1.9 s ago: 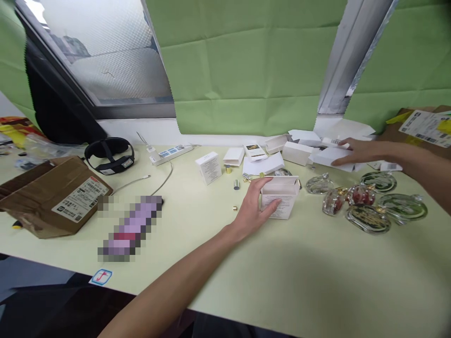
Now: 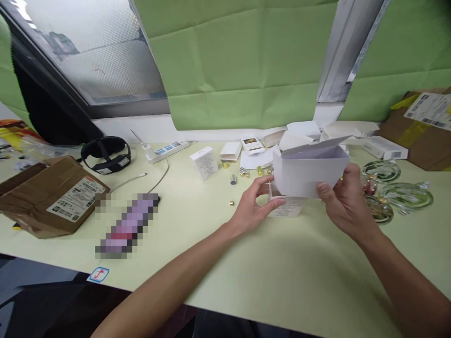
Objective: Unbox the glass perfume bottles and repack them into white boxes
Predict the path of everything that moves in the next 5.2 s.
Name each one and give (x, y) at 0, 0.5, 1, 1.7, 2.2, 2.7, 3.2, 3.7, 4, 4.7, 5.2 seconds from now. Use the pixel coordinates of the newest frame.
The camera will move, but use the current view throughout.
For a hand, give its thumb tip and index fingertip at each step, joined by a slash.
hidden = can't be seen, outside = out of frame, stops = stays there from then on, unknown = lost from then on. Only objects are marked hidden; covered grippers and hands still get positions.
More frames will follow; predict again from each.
white printed perfume box: (288, 204) (287, 205) (287, 204) (287, 204) (288, 204) (287, 205) (289, 201) (288, 201) (287, 201) (288, 201) (296, 200)
white cardboard box liner: (310, 169) (308, 172) (296, 175) (296, 172) (299, 170) (295, 179) (294, 186) (293, 186) (291, 187) (291, 189) (298, 185)
left hand: (285, 203)/(277, 179) (286, 203)/(279, 178) (285, 200)/(280, 179) (282, 199)/(276, 178) (278, 194)/(276, 176) (279, 196)/(275, 176) (281, 199)/(279, 179) (281, 199)/(280, 179) (281, 199)/(281, 179) (277, 193)/(281, 179) (288, 205)/(278, 174)
right hand: (316, 186)/(325, 167) (315, 188)/(320, 165) (308, 188)/(309, 172) (303, 186)/(304, 175) (308, 183)/(303, 174) (304, 194)/(300, 184) (306, 192)/(295, 182) (304, 188)/(297, 185) (298, 195)/(295, 191) (293, 192)/(290, 190) (310, 182)/(309, 187)

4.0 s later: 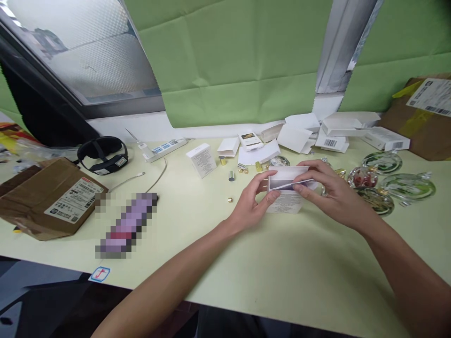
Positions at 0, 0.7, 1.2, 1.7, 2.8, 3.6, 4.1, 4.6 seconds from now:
white printed perfume box: (285, 196) (286, 196) (294, 195) (294, 193) (285, 189) stops
white cardboard box liner: (289, 182) (290, 184) (296, 180) (296, 180) (285, 173) (284, 175) stops
left hand: (279, 194)/(278, 174) (274, 189)/(279, 175) (286, 200)/(276, 169) (284, 203)/(275, 171) (271, 191)/(277, 181) (272, 193)/(278, 184) (273, 193)/(280, 185) (274, 194)/(282, 186)
right hand: (296, 190)/(293, 186) (291, 187)/(288, 185) (308, 176)/(307, 181) (304, 181)/(303, 184) (287, 175)/(287, 177) (286, 174)/(286, 180) (283, 175)/(287, 181) (280, 172)/(278, 166)

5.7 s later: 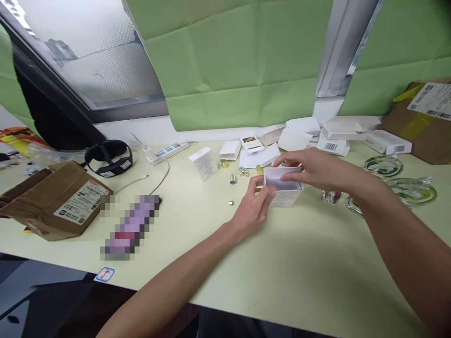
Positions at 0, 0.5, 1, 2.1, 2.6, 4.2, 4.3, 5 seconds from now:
white printed perfume box: (284, 191) (280, 189) (278, 205) (286, 215) (277, 188) (274, 183) (273, 184) (279, 184)
oval glass perfume bottle: (383, 166) (383, 166) (383, 166) (383, 166) (383, 166) (350, 172) (321, 192) (300, 207)
left hand: (272, 196)/(278, 192) (271, 194)/(276, 188) (269, 190)/(270, 188) (291, 243)/(300, 216) (278, 207)/(285, 198) (274, 201)/(280, 190) (273, 197)/(277, 187) (235, 173)/(239, 168)
right hand: (283, 176)/(274, 169) (283, 177)/(274, 168) (416, 156)/(417, 144) (330, 170)/(318, 151) (439, 175)/(433, 158) (359, 179)/(359, 142) (329, 196)/(327, 162) (294, 217)/(294, 182)

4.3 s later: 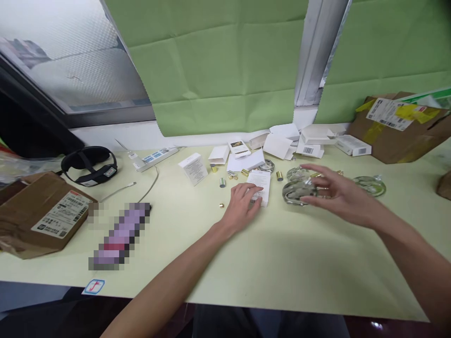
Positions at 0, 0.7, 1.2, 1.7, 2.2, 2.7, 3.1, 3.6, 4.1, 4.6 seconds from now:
oval glass perfume bottle: (299, 192) (283, 206) (276, 211) (278, 211) (278, 210) (277, 211) (278, 209) (279, 213) stops
small spray pump with tube: hidden hidden hidden hidden hidden hidden (297, 150) (274, 181) (280, 193) (280, 204)
left hand: (259, 198)/(262, 189) (225, 178)/(228, 172) (279, 158)/(289, 158) (290, 158)/(294, 162) (290, 155)/(292, 160) (286, 154)/(292, 157) (291, 156)/(293, 158) (275, 180)/(278, 178) (278, 195)/(282, 192) (281, 204)/(285, 194)
right hand: (304, 196)/(302, 166) (277, 215)/(277, 184) (273, 222)/(269, 191) (281, 226)/(266, 193) (279, 218)/(266, 193) (280, 219)/(266, 193) (279, 221)/(266, 193) (295, 193)/(292, 179) (282, 198)/(274, 191) (283, 205)/(275, 203)

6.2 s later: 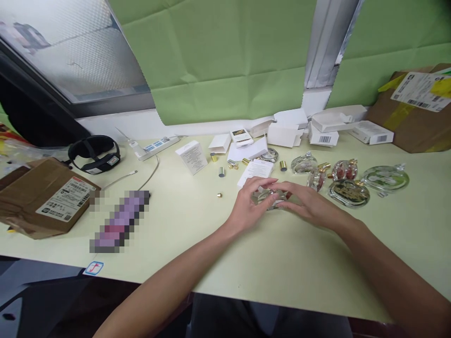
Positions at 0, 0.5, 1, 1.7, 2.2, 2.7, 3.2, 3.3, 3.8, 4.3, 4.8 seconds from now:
silver perfume cap: (221, 172) (221, 172) (221, 172) (221, 172) (221, 172) (235, 161) (271, 169) (273, 172) (274, 180) (273, 184) (275, 188)
left hand: (278, 195)/(278, 180) (276, 193)/(275, 180) (274, 200)/(280, 179) (273, 198)/(278, 179) (224, 169)/(230, 159) (234, 163)/(237, 160) (273, 174)/(278, 168) (275, 180)/(278, 173) (278, 188)/(277, 185) (275, 192)/(274, 183) (257, 174)/(259, 166)
right hand: (281, 205)/(267, 188) (281, 205)/(267, 188) (282, 200)/(269, 189) (281, 199)/(269, 188) (276, 202)/(273, 173) (276, 201)/(273, 174) (277, 200)/(280, 166) (277, 201)/(278, 167) (279, 200)/(269, 180) (279, 199)/(268, 183) (276, 201)/(272, 188)

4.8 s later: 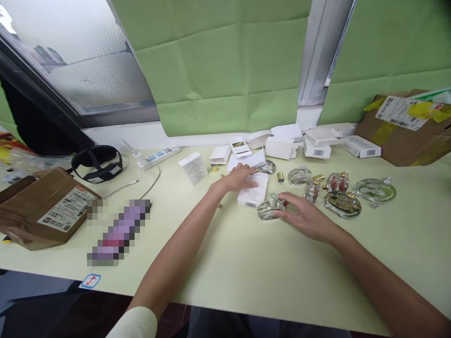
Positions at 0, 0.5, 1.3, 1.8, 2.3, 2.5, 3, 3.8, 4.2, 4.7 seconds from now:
white printed perfume box: (253, 191) (262, 179) (259, 184) stops
oval glass perfume bottle: (271, 209) (298, 158) (260, 159) (257, 166) (255, 167) (255, 168) (257, 169) (257, 173) stops
silver perfume cap: (273, 199) (324, 132) (269, 138) (260, 149) (254, 153) (255, 153) (256, 155) (255, 165) hidden hidden
left hand: (256, 185)/(258, 177) (261, 176)/(261, 175) (255, 180)/(255, 179) (255, 182)/(251, 182) (254, 183)/(250, 184) (253, 181)/(250, 184) (253, 181)/(243, 175) (254, 181)/(250, 173) stops
right hand: (275, 212)/(270, 198) (307, 157)/(302, 146) (265, 161)/(262, 149) (262, 170)/(261, 157) (261, 168)/(262, 162) (261, 167)/(261, 162) (261, 168)/(264, 165) (260, 177)/(265, 174) (252, 168)/(249, 166) (253, 173)/(252, 172)

